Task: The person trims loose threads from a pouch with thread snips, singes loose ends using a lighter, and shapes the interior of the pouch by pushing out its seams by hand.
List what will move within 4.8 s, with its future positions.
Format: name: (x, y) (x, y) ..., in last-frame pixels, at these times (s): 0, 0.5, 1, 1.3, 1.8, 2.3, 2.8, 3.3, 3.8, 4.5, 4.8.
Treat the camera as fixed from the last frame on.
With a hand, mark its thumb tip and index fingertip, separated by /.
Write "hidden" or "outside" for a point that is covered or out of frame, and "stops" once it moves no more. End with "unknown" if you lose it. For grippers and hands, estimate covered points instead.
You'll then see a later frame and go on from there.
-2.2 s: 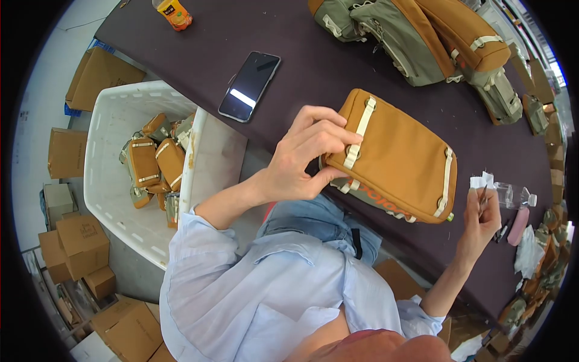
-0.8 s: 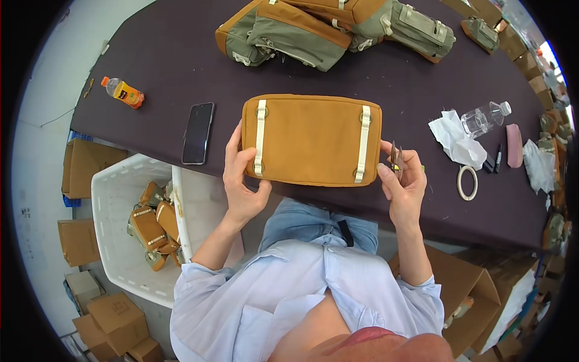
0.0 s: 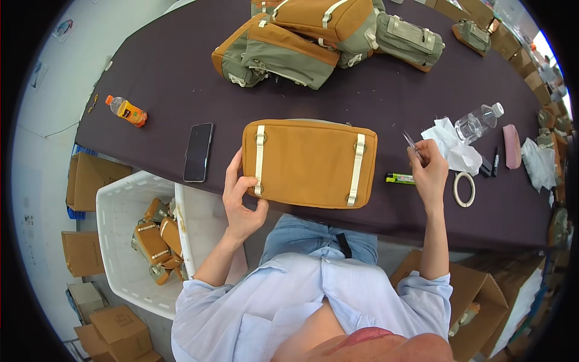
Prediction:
green and tan pouch with orange lettering: (309, 164) (309, 139) (326, 160) (325, 163) (322, 164) (321, 165) (320, 166) (323, 167) (328, 165) (321, 172) (315, 172)
left hand: (261, 193)/(259, 184) (271, 173)/(260, 152) (292, 180)/(280, 163) (287, 181)/(278, 171) (279, 182)/(273, 175) (275, 181)/(267, 171) (284, 180)/(284, 178) (289, 205)/(272, 176) (301, 202)/(276, 166) (283, 190)/(266, 168) (273, 188)/(263, 168)
right hand: (411, 151)/(417, 150) (362, 182)/(371, 145) (370, 163)/(379, 165) (374, 164)/(379, 165) (390, 194)/(397, 177) outside outside/(424, 357) (408, 207)/(429, 179) (366, 189)/(388, 150) (356, 212)/(381, 165) (359, 214)/(382, 168)

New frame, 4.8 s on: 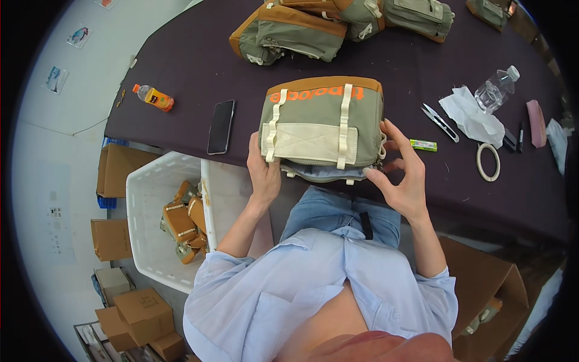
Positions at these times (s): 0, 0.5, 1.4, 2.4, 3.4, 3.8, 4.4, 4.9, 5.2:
green and tan pouch with orange lettering: (321, 129) (314, 124) (313, 126) (309, 130) (312, 119) (316, 117) (326, 112) (312, 116) (312, 118)
left hand: (282, 146)/(274, 130) (248, 131)/(261, 120) (313, 162)/(293, 133) (294, 157)/(286, 135) (284, 127)/(274, 92) (285, 93)/(282, 73) (321, 80)/(308, 43) (319, 40)/(300, 23) (321, 54)/(303, 34)
right hand: (367, 171)/(388, 122) (360, 176)/(377, 127) (340, 173)/(355, 134) (341, 167)/(347, 149) (347, 143)/(356, 115) (352, 124)/(359, 96) (380, 106)/(376, 93) (363, 140)/(381, 109) (425, 113)/(428, 104)

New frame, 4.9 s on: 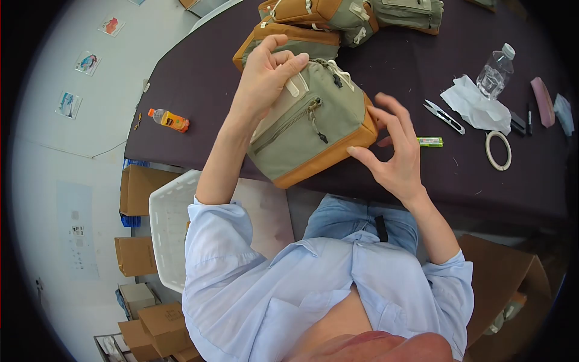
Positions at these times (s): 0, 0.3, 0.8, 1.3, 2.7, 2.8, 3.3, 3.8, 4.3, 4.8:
green and tan pouch with orange lettering: (309, 125) (312, 127) (321, 145) (325, 145) (309, 139) (305, 139) (309, 138) (305, 140) (309, 139) (303, 142)
left hand: (305, 53)/(289, 39) (311, 66)/(294, 49) (341, 93)/(330, 68) (302, 147)/(298, 98) (285, 169)/(278, 142) (275, 175)/(266, 145) (274, 171)/(263, 140) (279, 164)/(265, 137) (294, 173)/(278, 135) (279, 154)/(279, 125)
right hand: (359, 142)/(374, 110) (421, 108)/(423, 98) (368, 148)/(372, 128) (377, 146)/(378, 135) (334, 114)/(339, 99) (335, 114)/(339, 98) (336, 114)/(341, 99) (339, 118)/(341, 102) (337, 123)/(339, 107) (330, 151)/(312, 130)

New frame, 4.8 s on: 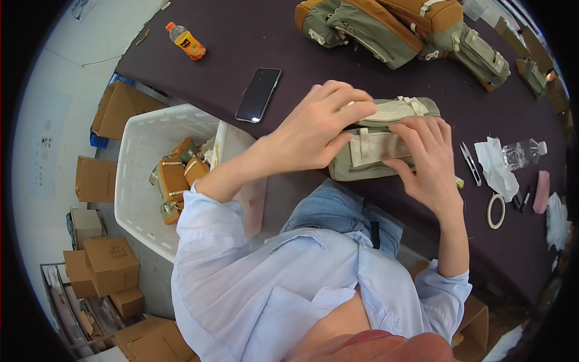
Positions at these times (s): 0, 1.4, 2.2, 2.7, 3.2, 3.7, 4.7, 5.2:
green and tan pouch with orange lettering: (382, 138) (405, 161) (384, 152) (384, 153) (393, 165) (389, 165) (387, 177) (384, 146)
left hand: (345, 137)/(369, 109) (401, 125)/(437, 113) (377, 99)/(411, 85) (376, 105)/(410, 92) (389, 131)/(420, 125) (412, 152)/(433, 148) (399, 148)/(422, 143) (349, 126)/(353, 82)
right hand: (398, 158)/(399, 132) (373, 210)/(388, 166) (376, 180)/(370, 162) (374, 175)/(355, 134) (381, 205)/(383, 203) (369, 201)/(369, 199) (387, 220)/(376, 197) (377, 193)/(370, 175)

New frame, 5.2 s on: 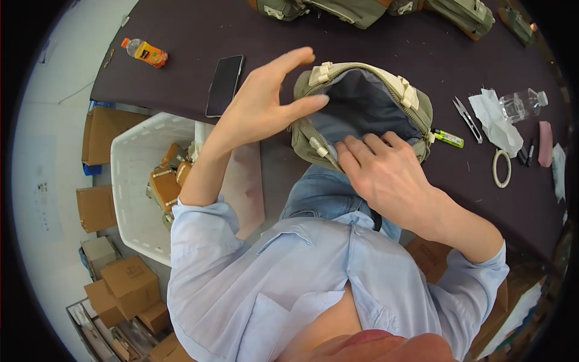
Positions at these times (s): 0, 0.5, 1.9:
green and tan pouch with orange lettering: (362, 116) (355, 135) (350, 130)
left hand: (316, 100)/(311, 50) (303, 92)/(314, 60) (292, 85)/(303, 73)
right hand: (364, 170)/(351, 152) (344, 167)/(319, 146) (403, 110)/(396, 80)

